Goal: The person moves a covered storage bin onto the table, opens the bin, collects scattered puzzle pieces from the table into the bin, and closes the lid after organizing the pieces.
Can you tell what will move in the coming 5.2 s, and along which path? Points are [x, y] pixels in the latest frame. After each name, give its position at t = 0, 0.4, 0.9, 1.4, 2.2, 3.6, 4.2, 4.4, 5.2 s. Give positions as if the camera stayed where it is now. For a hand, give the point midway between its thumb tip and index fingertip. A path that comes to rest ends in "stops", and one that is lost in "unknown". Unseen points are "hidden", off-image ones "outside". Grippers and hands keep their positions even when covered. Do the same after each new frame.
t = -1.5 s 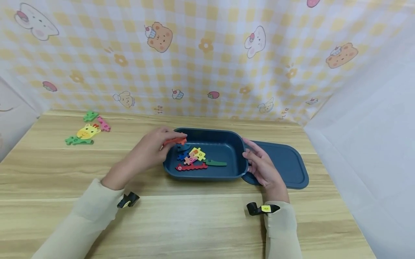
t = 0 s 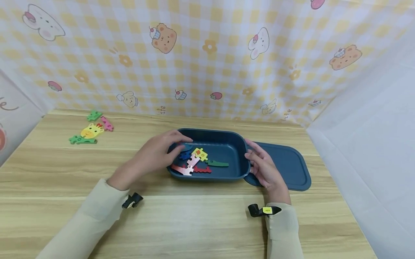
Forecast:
long green puzzle piece: [82, 140] [82, 140] [82, 140] [83, 141] [85, 142] [92, 141] [119, 137] [129, 136] [171, 138]
left hand: [185, 145] [174, 140] [161, 134] [106, 141] [85, 142] [94, 141] [121, 138] [132, 137] [174, 139]

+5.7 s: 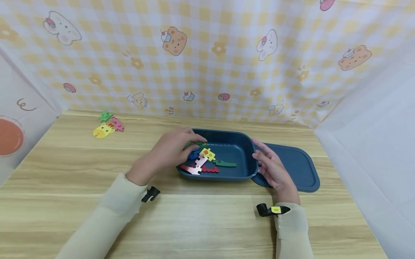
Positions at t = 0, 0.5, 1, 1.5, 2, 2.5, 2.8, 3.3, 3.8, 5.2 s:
long green puzzle piece: [195, 144] [202, 146] [209, 149] [213, 153] [212, 165] stops
left hand: [200, 146] [205, 148] [210, 152] [213, 155] [208, 149] [187, 136] [157, 127] [116, 125] [109, 130] [107, 131]

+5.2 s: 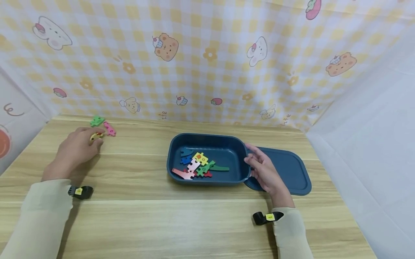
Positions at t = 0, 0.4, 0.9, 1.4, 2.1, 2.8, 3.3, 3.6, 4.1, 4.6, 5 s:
yellow giraffe-head puzzle piece: [97, 136] [98, 135] [109, 132] [127, 133] [170, 142] [184, 151] [192, 153] [194, 154] [193, 159] stops
left hand: [98, 136] [100, 135] [113, 132] [133, 132] [177, 141] [191, 152] [197, 156] [198, 158] [196, 157] [182, 143] [170, 135]

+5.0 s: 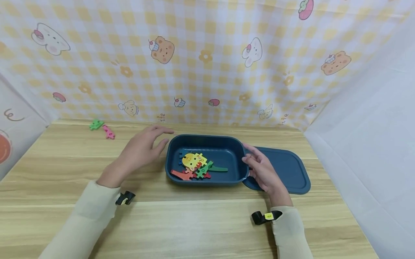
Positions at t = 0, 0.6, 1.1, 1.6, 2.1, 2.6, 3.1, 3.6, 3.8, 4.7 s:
pink puzzle piece: [108, 132] [108, 132] [109, 132] [109, 132] [109, 131] [112, 132] [114, 132] [128, 129] [134, 129] [157, 131]
left hand: [167, 137] [140, 128] [123, 126] [115, 133] [106, 135] [106, 136] [107, 136] [126, 131] [133, 131] [154, 133]

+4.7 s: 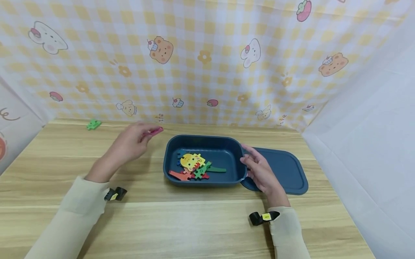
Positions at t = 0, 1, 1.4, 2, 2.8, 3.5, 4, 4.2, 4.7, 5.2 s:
pink puzzle piece: [156, 131] [172, 140] [181, 147] [187, 152] [177, 155] stops
left hand: [152, 134] [169, 143] [177, 149] [185, 155] [177, 146] [148, 129] [113, 120] [95, 119] [85, 123] [86, 129]

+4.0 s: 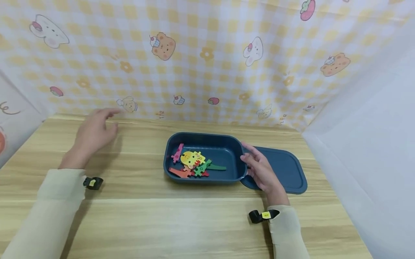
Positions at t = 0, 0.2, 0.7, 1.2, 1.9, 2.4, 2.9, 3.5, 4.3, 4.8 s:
short light green puzzle piece: [95, 120] [95, 120] [93, 120] [94, 121] [94, 122] [93, 124] [107, 122] [129, 128] [157, 138] [171, 142]
left hand: [113, 117] [96, 115] [85, 119] [87, 125] [87, 123] [92, 126] [107, 123] [135, 128] [163, 138] [174, 144]

